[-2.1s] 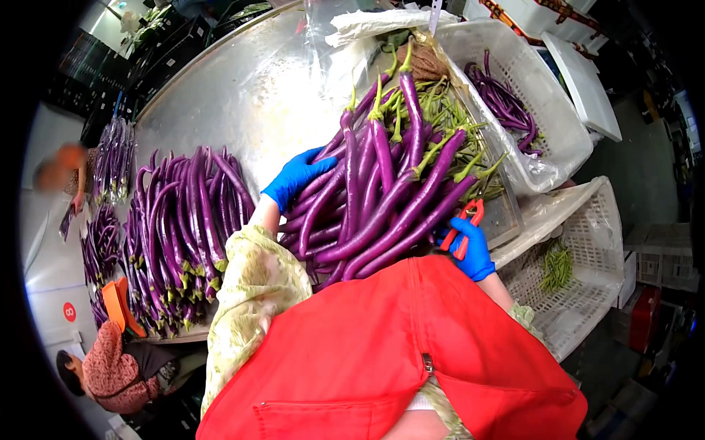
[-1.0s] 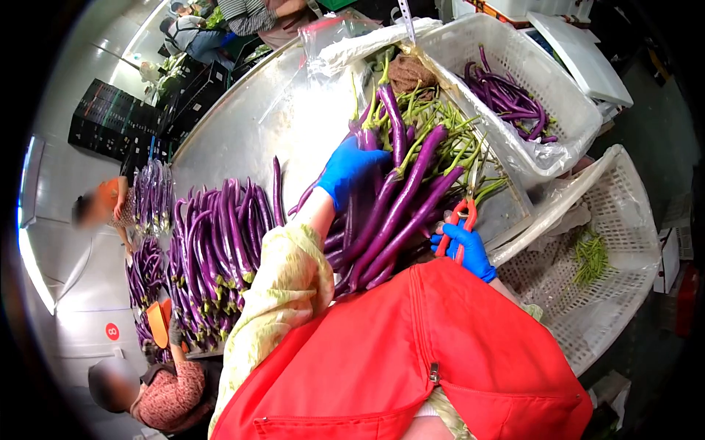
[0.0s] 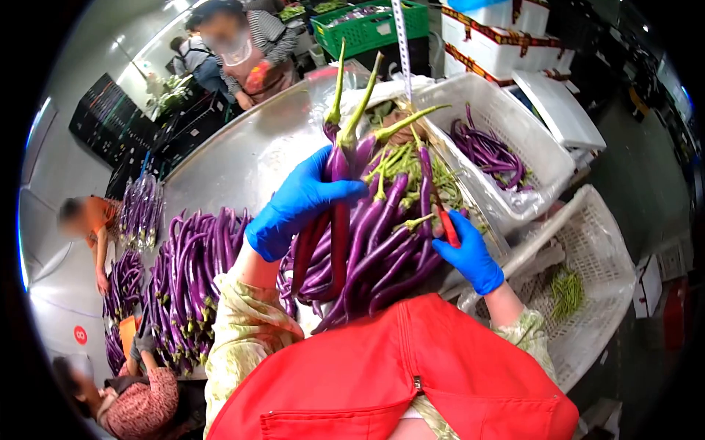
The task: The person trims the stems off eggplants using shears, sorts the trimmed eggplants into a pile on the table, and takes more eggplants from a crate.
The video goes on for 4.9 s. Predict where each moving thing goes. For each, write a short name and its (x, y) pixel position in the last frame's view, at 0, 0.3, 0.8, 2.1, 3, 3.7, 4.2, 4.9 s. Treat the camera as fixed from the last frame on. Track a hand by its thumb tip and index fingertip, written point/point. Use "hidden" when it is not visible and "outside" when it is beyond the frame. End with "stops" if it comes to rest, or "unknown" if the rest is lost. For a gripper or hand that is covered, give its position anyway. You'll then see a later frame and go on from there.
red-handled shears: (441, 209) (436, 213) (435, 237) (459, 231) (473, 226) (463, 230) (448, 180) (401, 139)
bunch of long purple eggplants: (336, 198) (364, 227) (347, 237) (241, 232) hidden hidden hidden hidden
bunch of long purple eggplants: hidden hidden hidden hidden (361, 222) (367, 233) (385, 209) (341, 161)
left hand: (361, 185)/(359, 159) (388, 221)/(390, 188) (370, 226)/(363, 207) (263, 264)/(278, 246) (335, 225)/(329, 204) (372, 240)/(355, 219) (397, 206)/(384, 193) (333, 160)/(332, 135)
right hand: (435, 242)/(443, 210) (430, 246)/(434, 215) (436, 266)/(439, 232) (446, 257)/(447, 236) (451, 249)/(458, 231) (443, 254)/(453, 234) (432, 197)/(439, 188) (376, 184)/(389, 142)

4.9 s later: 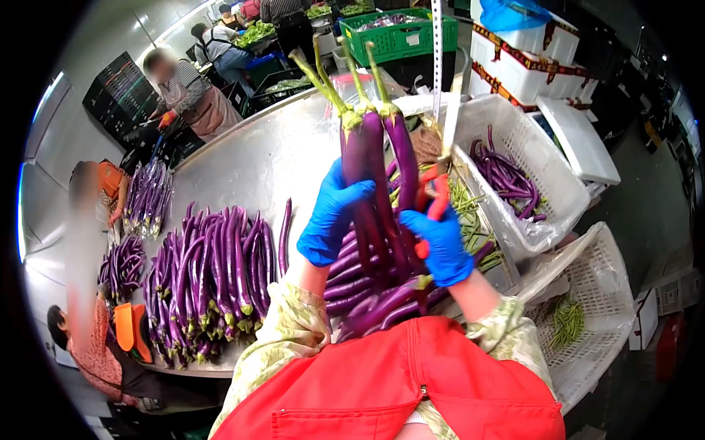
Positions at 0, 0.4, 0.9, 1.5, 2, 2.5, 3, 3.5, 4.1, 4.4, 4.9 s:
red-handled shears: (441, 170) (417, 191) (475, 205) (487, 227) (489, 241) (492, 235) (496, 247) (487, 252) (481, 257) (481, 250) (507, 240)
bunch of long purple eggplants: (377, 187) (391, 223) (360, 187) (385, 233) (386, 236) (394, 247) (382, 241) (382, 247) (384, 252) (385, 258) (345, 179)
left hand: (369, 185)/(366, 156) (399, 223)/(403, 176) (375, 188)/(379, 159) (386, 252)/(407, 219) (388, 252)/(408, 224) (398, 267)/(421, 233) (406, 247)/(418, 220) (411, 253)/(420, 223) (414, 262)/(424, 231) (415, 272)/(426, 235) (361, 154)/(360, 139)
right hand: (410, 216)/(427, 172) (395, 219)/(407, 192) (463, 230)/(473, 196) (486, 255)/(487, 221) (490, 264)/(489, 239) (496, 264)/(494, 234) (500, 269)/(499, 248) (490, 275)/(488, 252) (485, 276)/(486, 256) (485, 277)/(484, 250) (493, 267)/(495, 246)

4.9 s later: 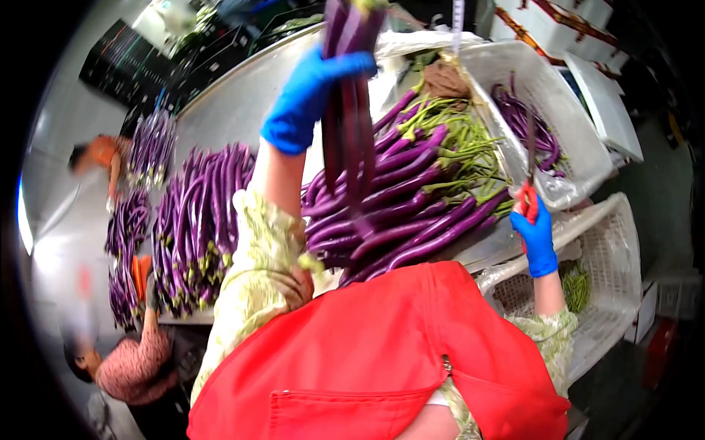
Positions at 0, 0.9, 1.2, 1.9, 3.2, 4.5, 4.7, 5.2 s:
red-handled shears: (529, 187) (495, 191) (510, 208) (515, 207) (512, 214) (508, 211) (514, 215) (490, 186)
bunch of long purple eggplants: (348, 99) (179, 208) (207, 205) hidden hidden hidden hidden hidden
bunch of long purple eggplants: hidden hidden hidden (388, 246) (435, 221) (436, 223) (438, 221) (435, 201)
curved purple eggplant: hidden (292, 256) (292, 256) (327, 251) (439, 229) (421, 231) (419, 231) (438, 206)
left hand: (366, 66)/(366, 54) (187, 220)/(178, 223) (215, 256)/(221, 243) (295, 267)/(305, 251) (430, 223)/(442, 197) (444, 212)/(443, 201) (451, 200)/(448, 193) (472, 185)/(471, 171)
right hand: (511, 215)/(515, 192) (482, 220)/(488, 190) (490, 231)/(498, 207) (492, 229)/(499, 209) (496, 215)/(491, 215) (483, 216)/(489, 205) (482, 224)/(491, 212) (456, 205)/(476, 180)

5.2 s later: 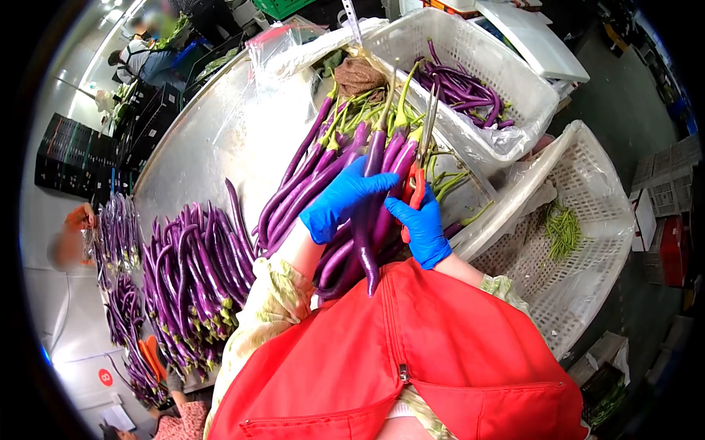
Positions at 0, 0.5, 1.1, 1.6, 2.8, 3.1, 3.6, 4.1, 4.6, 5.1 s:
red-handled shears: (419, 170) (472, 157) (477, 195) (481, 209) (477, 204) (473, 206) (497, 187) (502, 183) (498, 187) (496, 180)
bunch of long purple eggplants: (372, 203) (345, 199) (346, 221) (380, 243) (377, 234) (379, 237) (387, 256) (399, 253) (419, 252) (141, 216)
curved purple eggplant: (363, 214) (335, 205) (335, 221) (371, 246) (372, 235) (372, 239) hidden hidden hidden hidden
left hand: (395, 179)/(395, 162) (371, 175)/(368, 154) (380, 224)/(386, 177) (414, 251)/(423, 200) (412, 217)/(421, 204) (415, 220)/(420, 210) (418, 249)/(419, 235) (432, 259)/(430, 244) (431, 269)/(441, 247) (115, 197)/(105, 179)
right hand: (389, 202)/(403, 169) (450, 188)/(456, 160) (481, 224)/(475, 192) (484, 239)/(479, 211) (483, 233)/(476, 198) (482, 232)/(478, 201) (495, 215)/(494, 188) (494, 212)/(498, 183) (491, 210)/(492, 180) (486, 206)/(488, 180)

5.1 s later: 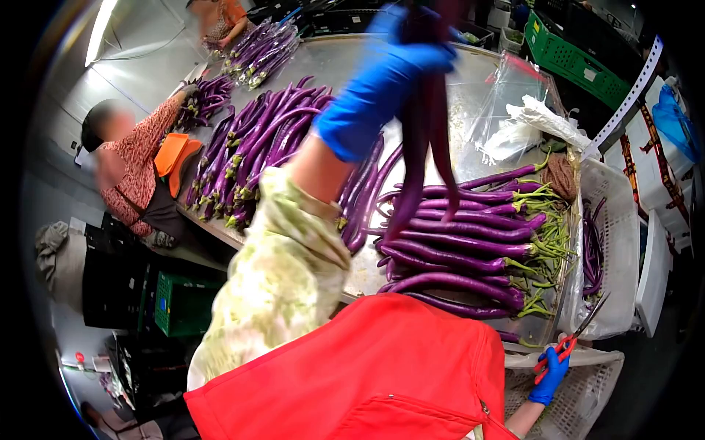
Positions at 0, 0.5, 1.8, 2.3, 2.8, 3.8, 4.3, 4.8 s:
red-handled shears: (571, 340) (563, 332) (548, 317) (561, 321) (564, 323) (567, 319) stops
bunch of long purple eggplants: (424, 93) (313, 151) (296, 138) (345, 125) (345, 125) hidden hidden hidden
bunch of long purple eggplants: hidden hidden (481, 186) (481, 186) (496, 180) (445, 189) (464, 212) (469, 224)
left hand: (461, 62)/(458, 34) (304, 167)/(310, 166) (291, 148)/(281, 121) (360, 112)/(353, 87) (509, 181)/(509, 178) (471, 195)/(468, 186) (494, 222)/(496, 215) (504, 242)/(501, 234)
right hand: (552, 349)/(565, 335) (546, 343)/(560, 331) (532, 328)/(550, 314) (544, 323)/(559, 315) (546, 325)/(563, 319) (551, 321)/(565, 315) (552, 318)/(562, 314) (555, 319)/(561, 319)

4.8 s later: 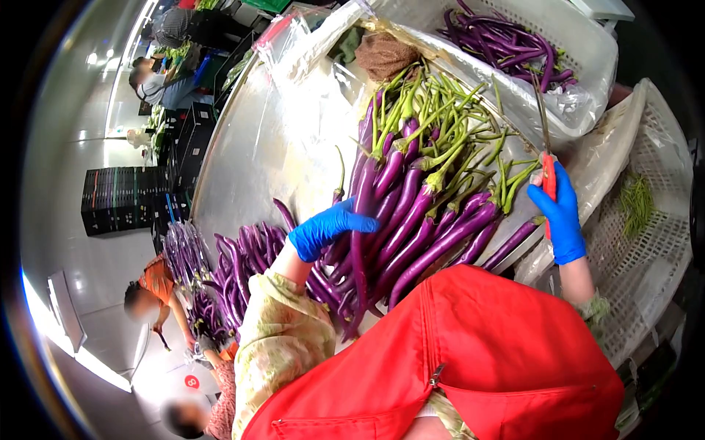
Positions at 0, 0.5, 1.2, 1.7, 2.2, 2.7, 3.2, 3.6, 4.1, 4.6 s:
red-handled shears: (549, 161) (526, 171) (440, 229) (474, 220) (460, 214) (472, 220) (472, 233) (472, 233) (497, 216) (477, 212)
bunch of long purple eggplants: (361, 225) (290, 246) (324, 279) (335, 273) (361, 267) (364, 263) (385, 265) (390, 268) (347, 282) (208, 333)
left hand: (377, 227)/(385, 203) (289, 261)/(295, 211) (322, 334)/(335, 281) (338, 302)/(345, 267) (372, 292)/(373, 259) (371, 284)/(365, 239) (387, 277)/(362, 228) (395, 284)/(377, 236) (344, 316)/(319, 267) (194, 359)/(191, 347)
right hand: (532, 186)/(540, 175) (510, 211)/(514, 168) (459, 269)/(439, 219) (485, 257)/(480, 214) (461, 258)/(457, 211) (473, 255)/(472, 218) (481, 275)/(477, 227) (484, 269)/(473, 226) (493, 255)/(488, 216) (477, 247)/(469, 208)

